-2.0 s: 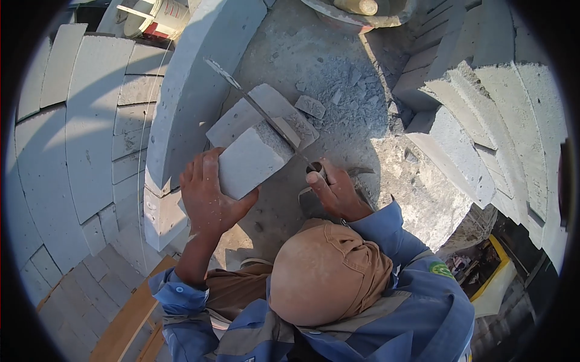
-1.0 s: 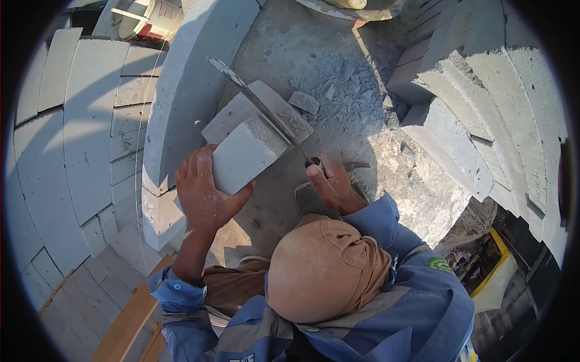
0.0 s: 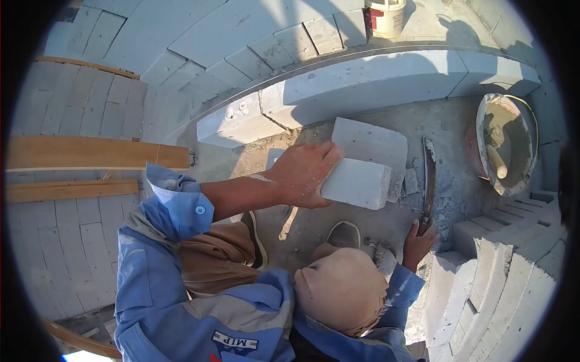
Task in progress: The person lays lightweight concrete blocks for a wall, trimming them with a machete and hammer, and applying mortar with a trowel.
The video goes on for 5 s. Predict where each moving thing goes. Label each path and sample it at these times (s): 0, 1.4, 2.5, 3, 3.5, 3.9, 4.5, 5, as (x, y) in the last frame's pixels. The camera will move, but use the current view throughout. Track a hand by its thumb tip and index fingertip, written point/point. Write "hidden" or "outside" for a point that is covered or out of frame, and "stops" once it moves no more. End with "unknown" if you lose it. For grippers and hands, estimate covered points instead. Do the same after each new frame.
small grey concrete block with trimmed end: (343, 179) (187, 156) (188, 146) (188, 145) (187, 145) (188, 145) (184, 147) (192, 145)
machete: (429, 184) (399, 171) (399, 172) (399, 171) (400, 173) (403, 178) (395, 177) hidden
left hand: (326, 199)/(337, 159) (186, 171)/(184, 147) (187, 160)/(185, 134) (186, 159)/(185, 134) (186, 158)/(183, 132) (188, 158)/(184, 131) (190, 158)/(179, 135) (187, 153)/(203, 163)
right hand: (415, 221)/(433, 219) (387, 195)/(409, 192) (382, 197)/(400, 195) (380, 198)/(398, 196) (378, 198)/(395, 196) (376, 197)/(390, 197) (366, 197)/(377, 197) (217, 136)/(221, 126)

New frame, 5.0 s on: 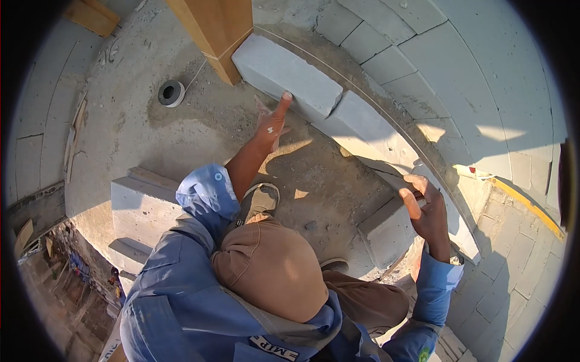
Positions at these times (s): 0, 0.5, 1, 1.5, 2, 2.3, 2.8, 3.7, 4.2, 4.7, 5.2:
small grey concrete block with trimmed end: (285, 78) (282, 75) (275, 73) (274, 72) (274, 71) (278, 71) (285, 74) (284, 78) (283, 78) (278, 72) (280, 69)
left hand: (288, 95)/(262, 100) (291, 94)/(282, 99) (292, 97)/(280, 97) (291, 96)/(267, 96) (290, 96)/(265, 95) (289, 94)/(265, 93) (289, 102)/(278, 97) (281, 94)/(277, 93) (282, 94)/(276, 95) (285, 97)/(268, 97) (266, 88)/(280, 92)
right hand: (402, 192)/(407, 182) (309, 108)/(327, 71) (297, 105)/(309, 61) (300, 103)/(311, 60) (301, 102)/(311, 72) (301, 104)/(312, 70) (296, 110)/(309, 85) (321, 114)/(358, 92) (315, 117)/(350, 91) (292, 102)/(315, 66) (282, 92)/(303, 55)

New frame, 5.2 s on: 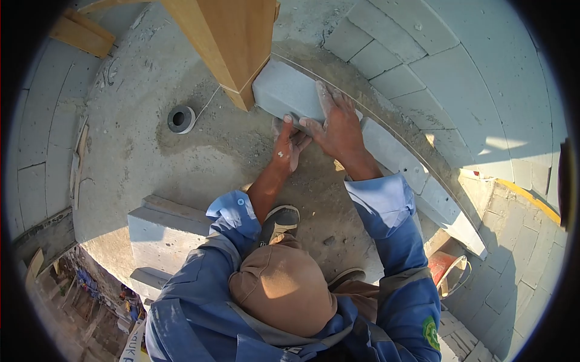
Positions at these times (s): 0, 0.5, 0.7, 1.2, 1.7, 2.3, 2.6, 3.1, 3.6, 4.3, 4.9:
small grey concrete block with trimmed end: (297, 96) (296, 97) (296, 97) (297, 99) (289, 103) (332, 213) (405, 253) (429, 273) (422, 275) stops
machete: hidden hidden hidden hidden hidden hidden (406, 268) (406, 268) (402, 265) (427, 270) (420, 262)
left hand: (284, 116)/(294, 115) (286, 115)/(296, 114) (292, 116)/(301, 115) (292, 120)/(295, 114) (278, 124)/(289, 122) (319, 240)/(317, 244) (383, 313)/(405, 271) (410, 279)/(444, 257) (413, 277)/(436, 267) (412, 281)/(433, 268) (410, 281)/(432, 265)
right hand: (303, 122)/(322, 83) (305, 123)/(321, 84) (300, 121)/(320, 81) (299, 121)/(322, 81) (295, 133)/(321, 86) (331, 240)/(351, 196) (397, 275)/(424, 246) (420, 282)/(443, 272) (386, 282)/(393, 284) (408, 296)/(412, 292) (398, 288)/(403, 289)

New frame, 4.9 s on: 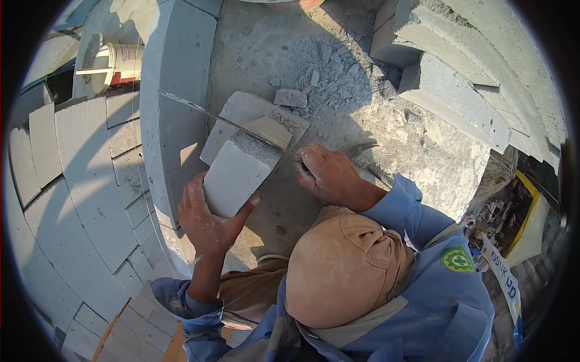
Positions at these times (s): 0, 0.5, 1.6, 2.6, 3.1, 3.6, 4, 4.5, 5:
machete: (243, 129) (226, 109) (235, 102) (275, 122) (247, 110) (246, 106) (239, 113) (223, 121) (232, 126)
right hand: (298, 173)/(301, 156) (295, 169)/(300, 151) (303, 167)/(308, 153) (308, 161)/(313, 152) (298, 163)/(303, 149) (299, 157)/(304, 143) (296, 163)/(301, 151) (291, 173)/(294, 158) (297, 174)/(296, 155)

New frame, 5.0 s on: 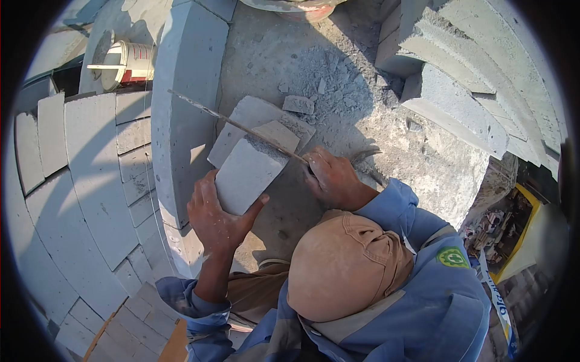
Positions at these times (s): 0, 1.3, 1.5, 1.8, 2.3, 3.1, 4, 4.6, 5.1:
machete: (243, 129) (252, 115) (260, 122) (255, 120) (254, 123) (272, 120) (273, 118) (283, 121) (236, 120)
right hand: (304, 177)/(304, 158) (308, 173)/(314, 163) (307, 169)/(314, 160) (309, 169)/(313, 155) (306, 172)/(309, 160) (310, 161)/(312, 150) (310, 160)/(313, 149) (312, 156)/(316, 148) (297, 172)/(302, 162)

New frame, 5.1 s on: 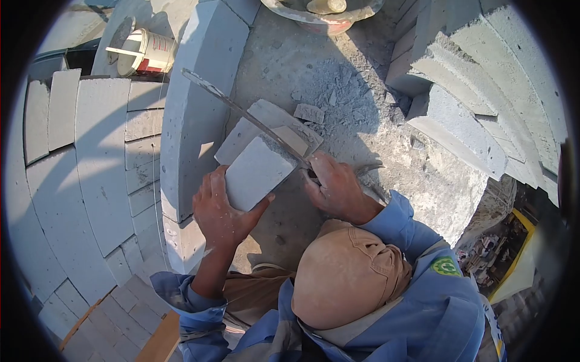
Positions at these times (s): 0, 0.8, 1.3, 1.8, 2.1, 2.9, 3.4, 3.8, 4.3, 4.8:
small grey concrete block with trimmed end: (260, 168) (261, 169) (261, 168) (261, 168) (261, 169) (263, 167) (261, 169) (263, 167) (238, 204) (209, 306)
machete: (252, 119) (264, 114) (267, 127) (279, 122) (281, 128) (292, 127) (283, 123) (290, 125) (349, 104) (331, 105)
left hand: (269, 197)/(226, 166) (269, 197)/(227, 167) (270, 196)/(226, 166) (270, 196)/(227, 168) (270, 196)/(227, 167) (269, 195)/(226, 166) (269, 198)/(228, 169) (268, 195)/(225, 166) (243, 238)/(202, 209) (222, 315)/(197, 302)
right hand: (305, 176)/(311, 166) (313, 179)/(319, 166) (313, 174)/(319, 164) (317, 174)/(324, 166) (318, 178)/(324, 169) (319, 167)/(325, 159) (316, 167)/(319, 157) (318, 163)/(322, 155) (361, 139)/(371, 127) (343, 138)/(352, 117)

